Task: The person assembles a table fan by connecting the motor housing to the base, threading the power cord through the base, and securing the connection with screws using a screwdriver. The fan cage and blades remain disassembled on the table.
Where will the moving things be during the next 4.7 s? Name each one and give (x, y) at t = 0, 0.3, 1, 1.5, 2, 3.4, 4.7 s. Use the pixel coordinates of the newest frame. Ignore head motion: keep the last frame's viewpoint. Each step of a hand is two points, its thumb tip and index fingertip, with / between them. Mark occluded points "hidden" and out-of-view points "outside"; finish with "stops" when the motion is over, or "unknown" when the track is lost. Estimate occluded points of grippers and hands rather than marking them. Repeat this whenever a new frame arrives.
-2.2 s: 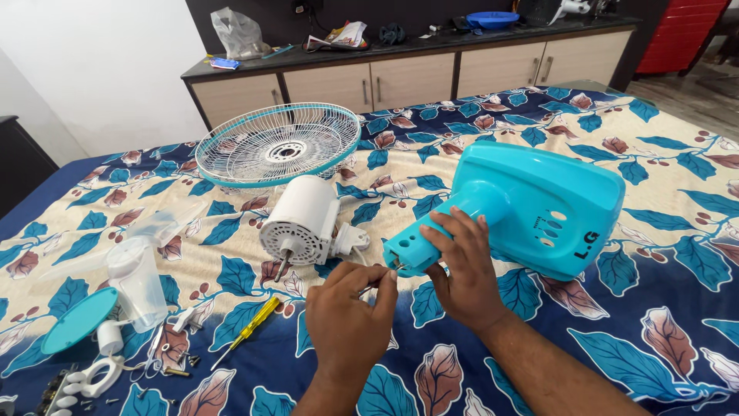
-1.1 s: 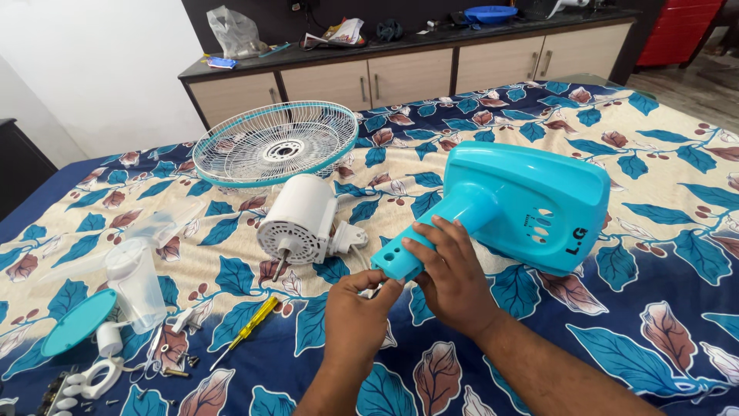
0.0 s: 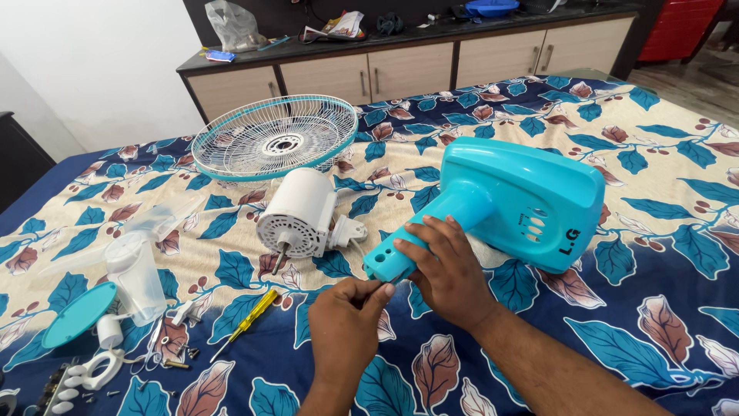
grey power cord: (382, 285) (371, 292) (374, 297) (371, 294) (372, 297) (367, 307) (344, 291)
left hand: (391, 287)/(380, 291) (396, 288)/(361, 279) (379, 300)/(379, 295) (379, 293)/(371, 296) (400, 314)/(348, 248) (355, 306)/(352, 289) (371, 314)/(345, 280)
right hand: (404, 273)/(396, 242) (403, 276)/(395, 243) (404, 278)/(395, 246) (400, 280)/(392, 248) (400, 282)/(389, 250) (395, 287)/(386, 256) (401, 286)/(382, 267)

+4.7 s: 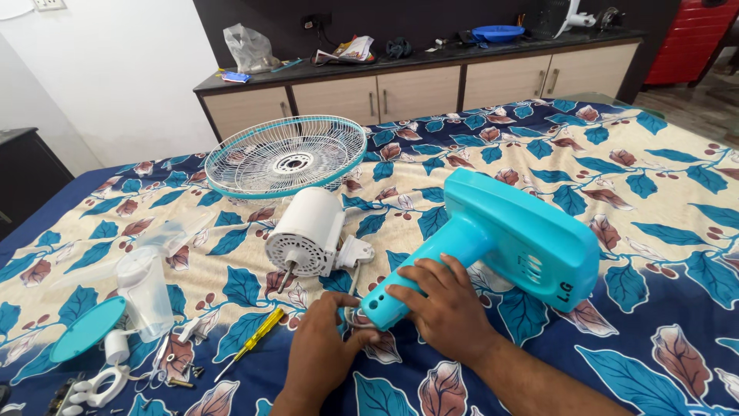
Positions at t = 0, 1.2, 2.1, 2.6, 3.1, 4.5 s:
grey power cord: (352, 312) (356, 302) (362, 284) (358, 277) (358, 277) (372, 261)
left hand: (377, 337)/(352, 301) (355, 319)/(358, 303) (372, 329)/(361, 291) (379, 336)/(381, 296) (384, 330)/(364, 276) (380, 333)/(369, 292)
right hand: (408, 309)/(389, 289) (409, 321)/(389, 280) (407, 305)/(397, 268) (554, 245)/(574, 228) (518, 269)/(506, 257) (527, 229)/(536, 226)

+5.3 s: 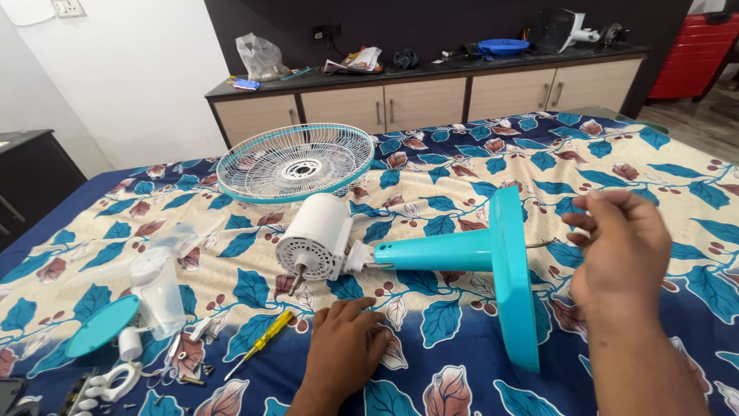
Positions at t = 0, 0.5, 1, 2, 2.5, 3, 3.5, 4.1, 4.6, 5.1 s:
turquoise fan base: (487, 257) (487, 257) (487, 257) (487, 257) (487, 257) (487, 257) (484, 243) (492, 235) (516, 236) (508, 234)
white fan motor housing: (315, 237) (315, 237) (315, 237) (315, 237) (315, 237) (315, 237) (319, 223) (316, 230) (318, 253) (324, 252)
yellow screwdriver: (264, 340) (264, 340) (251, 335) (48, 412) (193, 311) (239, 294) (237, 304) stops
left hand: (387, 336)/(382, 321) (294, 352)/(286, 321) (241, 350)/(239, 337) outside (176, 325)/(167, 319) (233, 302)/(223, 283) (346, 261)/(281, 206) (319, 270)/(284, 224) (336, 291)/(276, 261) (343, 294)/(286, 259)
right hand: (593, 198)/(599, 199) (329, 399)/(338, 369) (348, 341)/(358, 326) (350, 341)/(357, 326) (349, 340)/(361, 329) (355, 325)/(365, 312) (437, 245)/(424, 251) (448, 234)/(433, 238) (462, 231)/(443, 238) (456, 233)/(437, 241)

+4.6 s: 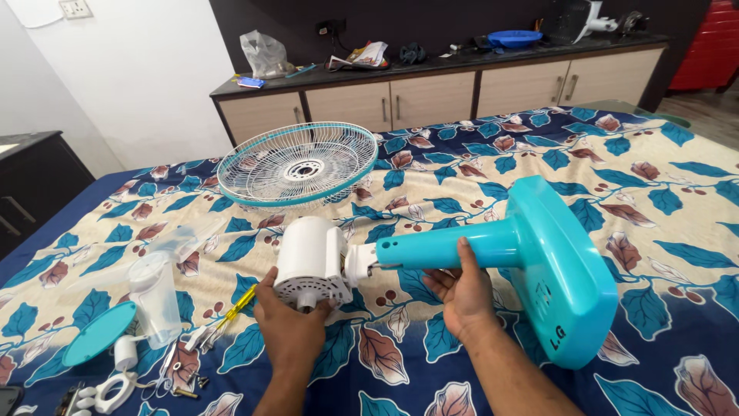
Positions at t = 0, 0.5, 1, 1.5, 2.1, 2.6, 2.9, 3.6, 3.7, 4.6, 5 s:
turquoise fan base: (520, 250) (511, 245) (505, 245) (513, 237) stops
left hand: (331, 301)/(269, 269) (338, 305)/(279, 267) (335, 306)/(275, 272) (335, 305)/(270, 280) (339, 310)/(279, 281) (334, 303)/(277, 267) (330, 313)/(258, 274) (225, 333)/(223, 320) (235, 329)/(228, 326) (118, 386)/(95, 385) (129, 388)/(118, 398)
right hand: (464, 240)/(444, 246) (458, 242)/(438, 249) (452, 245)/(432, 247) (456, 244)/(434, 242) (464, 239)/(442, 241) (434, 253)/(428, 260) (381, 299)/(397, 307) (368, 330)/(381, 325) (368, 330)/(381, 325) outside (192, 382)/(173, 344)

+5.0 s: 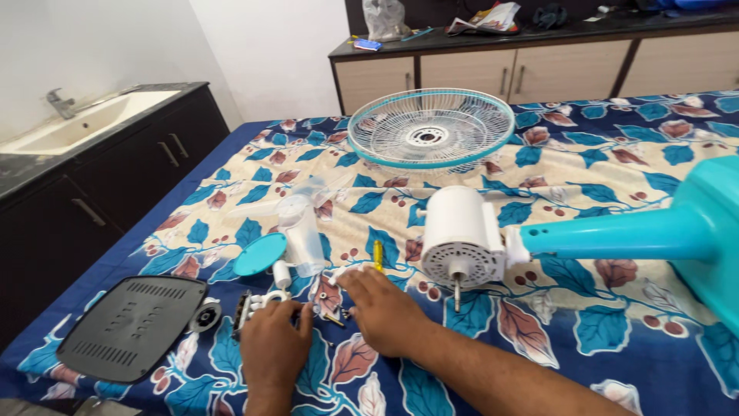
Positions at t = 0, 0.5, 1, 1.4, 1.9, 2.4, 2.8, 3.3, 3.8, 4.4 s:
turquoise fan base: (687, 237) (687, 237) (687, 237) (687, 237) (686, 249) (695, 254) (695, 232) (697, 218) (694, 236) (694, 232)
white fan motor housing: (462, 237) (462, 237) (462, 237) (462, 237) (462, 237) (464, 231) (466, 220) stops
small white plastic knob: (337, 276) (402, 273) (483, 269) (564, 265) (626, 264) (616, 245) (578, 212) (544, 202) (535, 205) (532, 213)
left hand: (309, 305)/(299, 311) (311, 308)/(299, 314) (309, 304)/(298, 305) (397, 272)/(395, 273) (526, 248)/(541, 260) (516, 235)/(536, 233) (514, 237)/(535, 228) (522, 237)/(537, 221) (507, 240)/(529, 229) (512, 241)/(531, 231)
right hand: (352, 314)/(340, 278) (352, 303)/(341, 275) (407, 345)/(397, 335) (569, 269)/(581, 257) (619, 254)/(639, 247) (600, 234)/(620, 219) (566, 204)/(579, 184) (538, 194)/(547, 179) (530, 199)/(540, 188) (529, 210)/(528, 195)

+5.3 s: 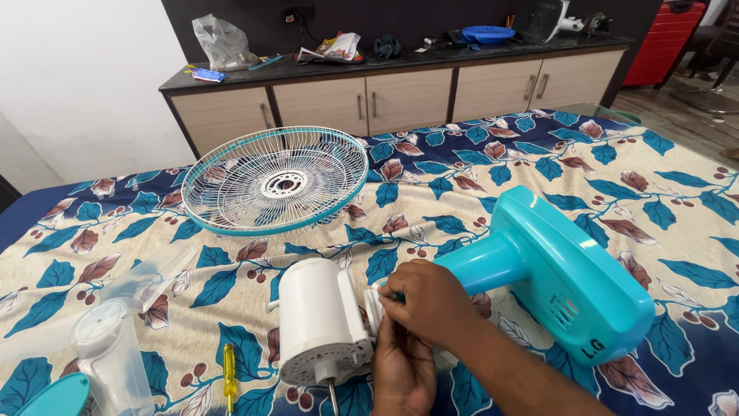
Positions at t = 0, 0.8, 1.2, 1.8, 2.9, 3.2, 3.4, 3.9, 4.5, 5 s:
small white plastic knob: hidden (426, 309) (447, 364) outside outside outside outside outside stops
brass bolt: hidden hidden hidden outside hidden hidden hidden outside outside (472, 329)
left hand: (384, 312)/(399, 296) (389, 314)/(404, 301) (426, 347)/(424, 331) outside outside outside outside outside outside (405, 401)/(404, 384)
right hand: (383, 301)/(388, 294) (435, 314)/(434, 308) (457, 361)/(453, 359) outside outside outside outside outside outside (454, 342)/(455, 321)

